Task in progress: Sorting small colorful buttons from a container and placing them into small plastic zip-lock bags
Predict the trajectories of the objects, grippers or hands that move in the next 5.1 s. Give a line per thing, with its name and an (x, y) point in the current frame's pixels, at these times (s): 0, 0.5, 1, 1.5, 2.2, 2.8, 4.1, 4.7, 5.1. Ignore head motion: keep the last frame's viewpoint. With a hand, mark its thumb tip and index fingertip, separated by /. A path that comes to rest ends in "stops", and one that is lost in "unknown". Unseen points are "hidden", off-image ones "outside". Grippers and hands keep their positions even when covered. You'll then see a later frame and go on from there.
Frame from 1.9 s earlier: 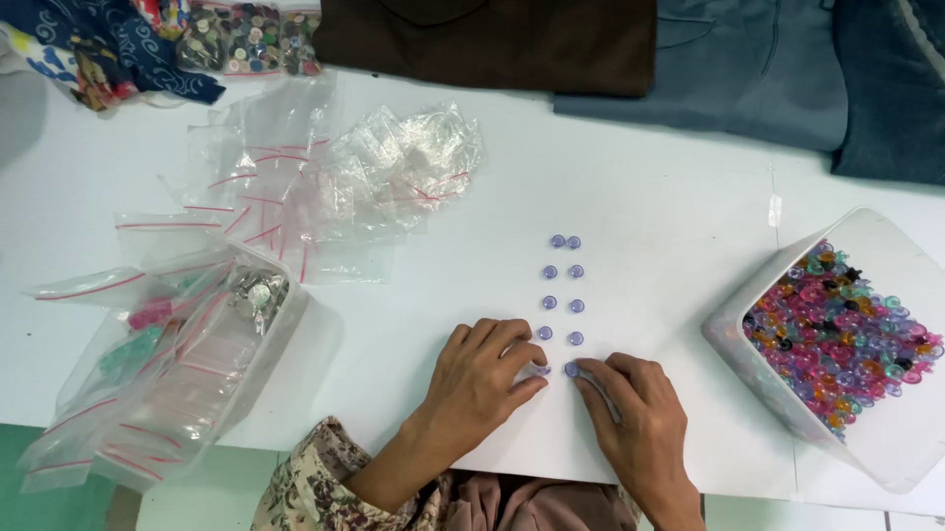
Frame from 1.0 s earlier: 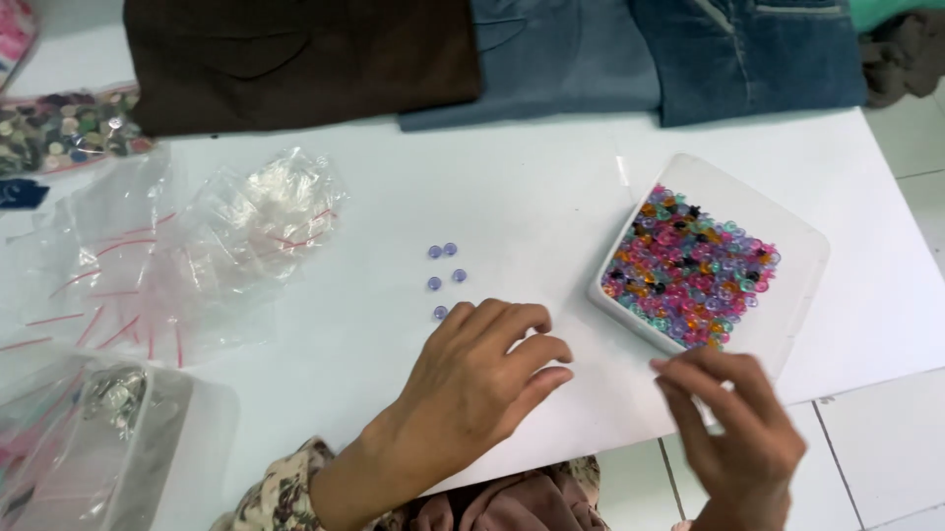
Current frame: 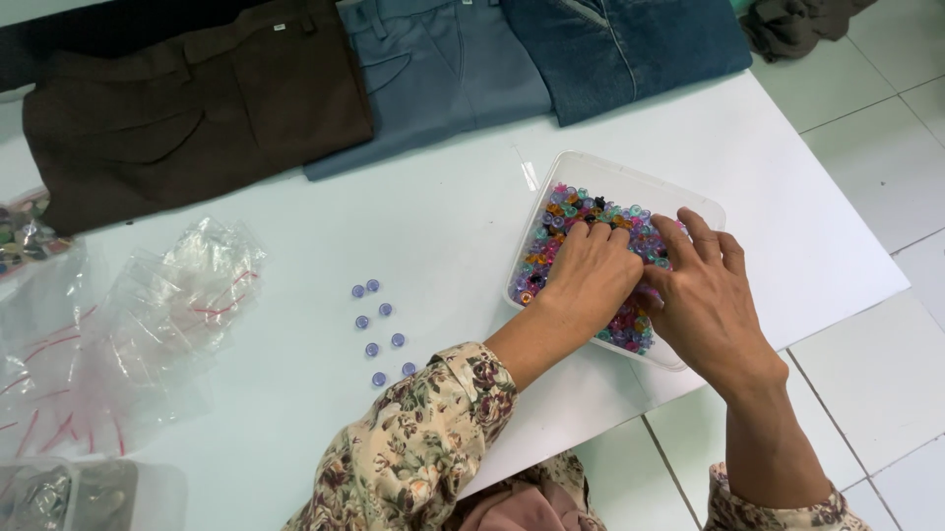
small clear zip-lock bag: hidden hidden hidden hidden (132, 369) (184, 374) (332, 309) (296, 308) (284, 294)
purple button: hidden (432, 252) (373, 274) stops
purple button: hidden (461, 280) (358, 282) (343, 291) (320, 306) hidden hidden hidden (370, 277)
left hand: (616, 269)/(615, 280) (420, 260)/(416, 256) (344, 281)/(344, 284) (256, 337)/(255, 329) (234, 433)/(231, 423) (195, 422)/(227, 383) (330, 298)/(320, 294) (338, 321)/(310, 266) (315, 315)/(283, 259)
right hand: (644, 292)/(642, 283) (478, 286)/(475, 267) (378, 280)/(376, 271) (258, 292)/(257, 282) (155, 381)/(125, 384) (168, 354)/(167, 348) (319, 333)/(322, 308) (322, 321)/(309, 316) (361, 280)/(363, 265)

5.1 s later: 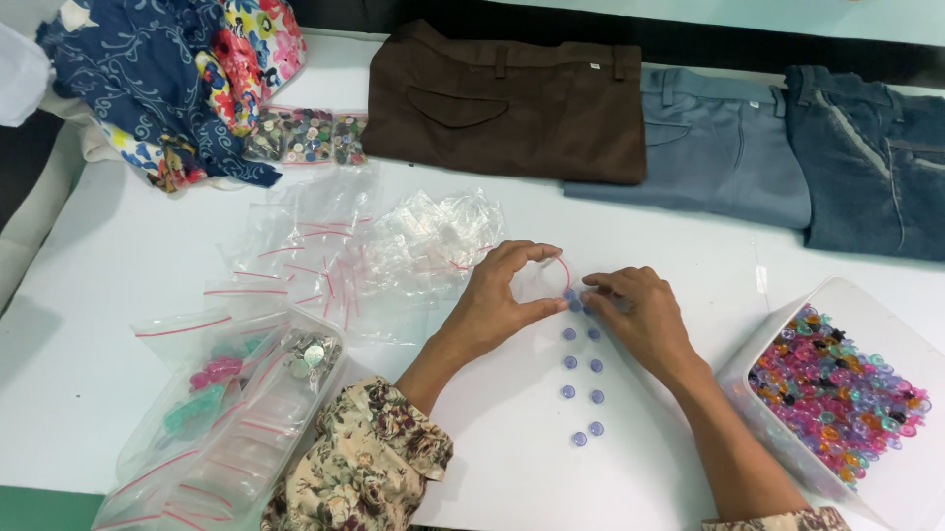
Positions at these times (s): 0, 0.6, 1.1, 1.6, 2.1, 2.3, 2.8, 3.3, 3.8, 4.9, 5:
small clear zip-lock bag: (543, 280) (545, 281) (543, 280) (544, 286) (553, 296) (555, 298) (540, 273) (540, 270) (557, 295) (542, 270) (545, 273)
purple button: (569, 333) (569, 333) (569, 333) (569, 333) (569, 333) (569, 333) (569, 333) (569, 333) (569, 333) (582, 318) (583, 317)
purple button: (594, 333) (594, 333) (594, 333) (594, 333) (594, 333) (594, 333) (594, 333) (597, 319) (602, 302) hidden hidden
purple button: (574, 305) (574, 305) (574, 305) (574, 305) (574, 305) (574, 305) (574, 305) (574, 305) hidden hidden (591, 318)
purple button: (588, 308) (588, 308) (588, 308) (588, 308) (588, 308) (588, 308) (588, 308) (597, 306) (608, 303) hidden hidden
left hand: (562, 310)/(558, 252) (564, 312)/(560, 255) (566, 311)/(560, 254) (568, 316)/(562, 258) (573, 326)/(573, 270) (575, 328)/(574, 272) (565, 305)/(556, 246) (562, 304)/(551, 243) (571, 320)/(572, 264) (564, 298)/(555, 239) (566, 303)/(556, 243)
right hand: (586, 296)/(587, 284) (572, 295)/(572, 291) (570, 305)/(571, 306) (580, 303)/(576, 296) (591, 308)/(584, 291) (593, 307)/(589, 285) (604, 299)/(605, 278) (591, 341)/(582, 326) (594, 313)/(590, 292) (572, 339)/(562, 329) (585, 324)/(573, 311)

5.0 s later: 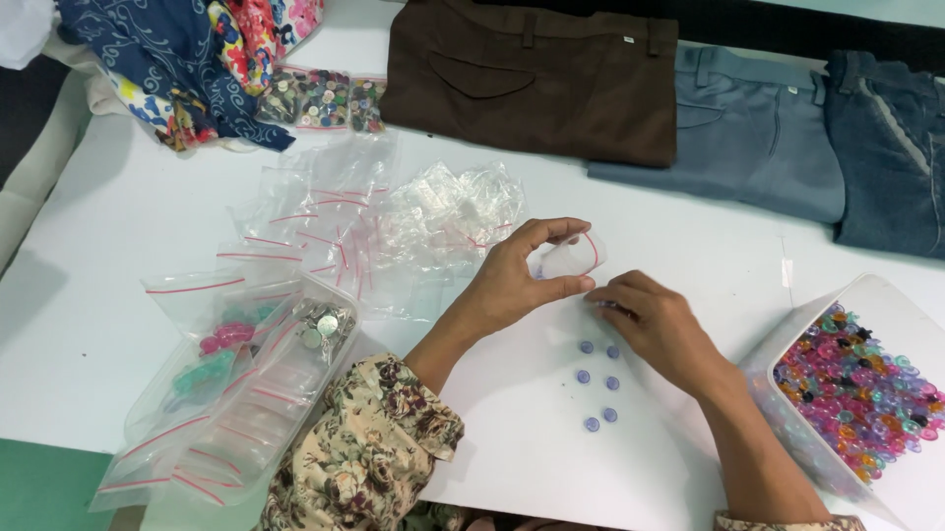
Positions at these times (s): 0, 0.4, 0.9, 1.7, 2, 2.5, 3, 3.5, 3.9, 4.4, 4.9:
small clear zip-lock bag: (570, 257) (582, 279) (581, 275) (571, 264) (584, 288) (569, 246) (561, 240) (571, 253) (593, 296) (584, 277) (557, 240)
purple button: (586, 347) (586, 347) (586, 347) (618, 303) (605, 292) hidden hidden hidden hidden hidden hidden
purple button: (613, 351) (613, 351) (613, 351) (625, 303) (634, 297) hidden hidden hidden hidden hidden hidden
purple button: (600, 304) (626, 283) hidden hidden hidden hidden hidden hidden hidden hidden hidden
purple button: (610, 305) (636, 287) hidden hidden hidden hidden hidden hidden hidden hidden hidden
left hand: (591, 289)/(583, 226) (607, 314)/(607, 250) (603, 309)/(603, 247) (593, 298)/(591, 233) (606, 325)/(609, 261) (582, 278)/(580, 218) (573, 267)/(571, 209) (583, 284)/(584, 227) (608, 331)/(622, 276) (599, 309)/(605, 256) (569, 263)/(571, 208)
right hand: (605, 311)/(593, 297) (624, 292)/(625, 272) (636, 285)/(634, 267) (618, 315)/(615, 292) (626, 305)/(629, 280) (633, 313)/(625, 298) (568, 380)/(562, 393) (588, 374)/(577, 384) (637, 315)/(630, 306) (647, 317)/(638, 301) (554, 460)/(548, 469)

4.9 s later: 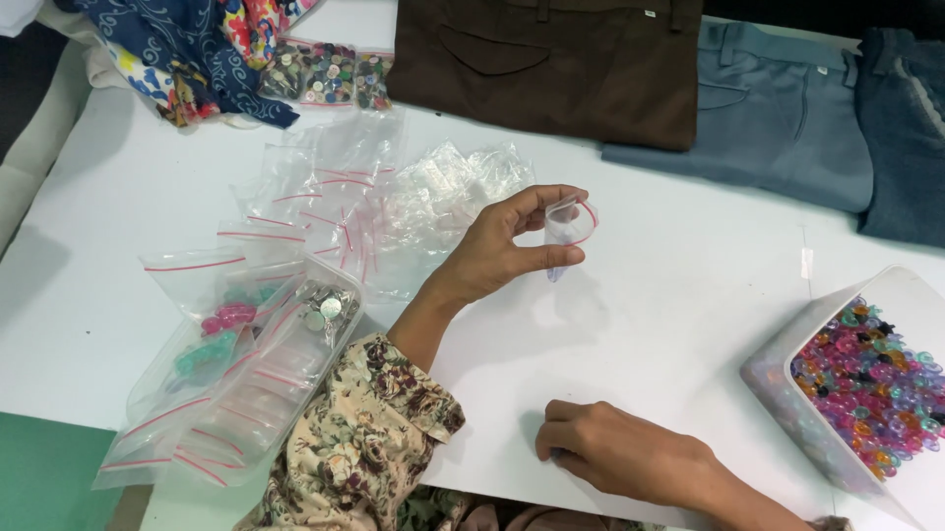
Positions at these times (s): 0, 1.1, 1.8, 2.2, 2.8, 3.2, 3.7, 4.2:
small clear zip-lock bag: (567, 232) (613, 293) (590, 273) (635, 258) (633, 264) (629, 270) (635, 276) (634, 278)
left hand: (579, 256)/(582, 198) (621, 327)/(636, 266) (608, 274)/(630, 238) (621, 303)/(627, 270) (620, 291)/(625, 278) (609, 289)/(606, 278) (604, 280)/(601, 283) (610, 283)/(604, 292)
right hand: (558, 455)/(552, 464) (690, 298)/(693, 272) (620, 294)/(619, 263) (646, 282)/(643, 276) (641, 286)/(632, 294) (622, 295)/(619, 295) (619, 296)/(614, 286) (631, 291)/(630, 312)

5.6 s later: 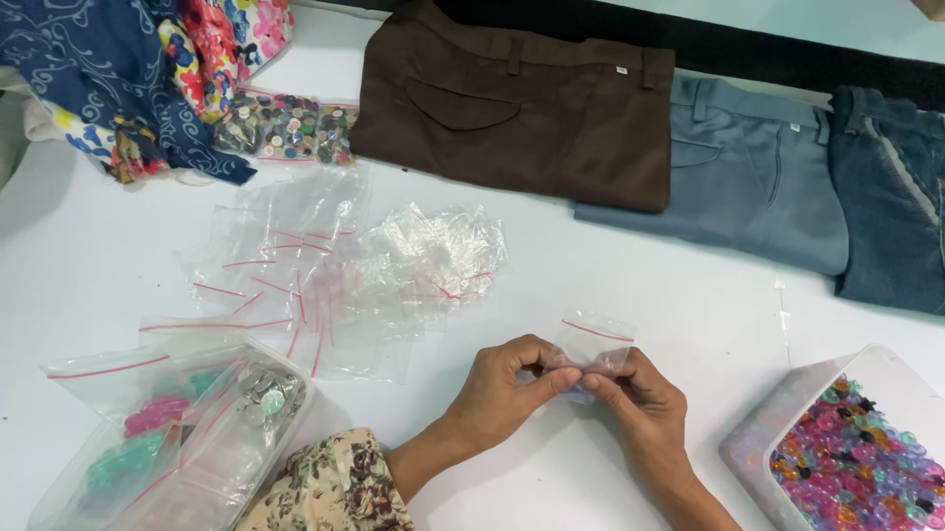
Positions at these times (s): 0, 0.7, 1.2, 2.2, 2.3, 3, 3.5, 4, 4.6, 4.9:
small clear zip-lock bag: (592, 351) (600, 380) (592, 365) (596, 378) (596, 376) (571, 378) (567, 385) (441, 384) (37, 522) (70, 496)
left hand: (573, 373)/(567, 376) (580, 394)/(581, 390) (573, 376)/(574, 382) (580, 385)/(577, 394) (581, 386)/(582, 388) (579, 386)/(579, 376) (549, 425)/(558, 394) outside outside outside
right hand: (590, 380)/(592, 385) (602, 381)/(595, 365) (588, 386)/(587, 368) (608, 372)/(604, 370) (607, 373)/(604, 373) (600, 390)/(599, 383) (624, 377)/(619, 370) (471, 380)/(469, 371) outside/(24, 511) (80, 503)/(24, 513)

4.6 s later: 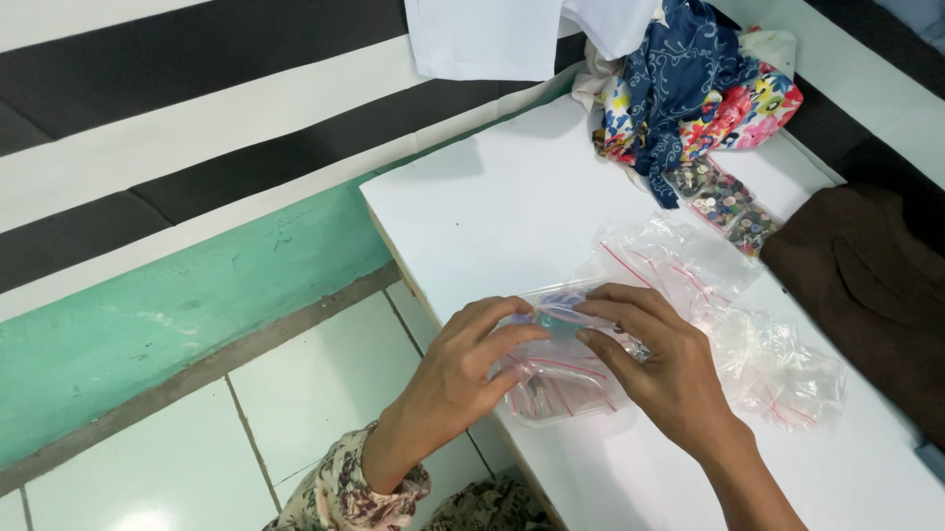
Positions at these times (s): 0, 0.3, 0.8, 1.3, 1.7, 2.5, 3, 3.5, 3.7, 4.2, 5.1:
left hand: (527, 362)/(542, 332) (521, 341)/(524, 330) (501, 369)/(562, 357) outside outside outside outside outside outside outside outside
right hand: (586, 338)/(578, 308) (573, 325)/(545, 303) (663, 357)/(641, 307) outside outside outside outside outside outside outside outside

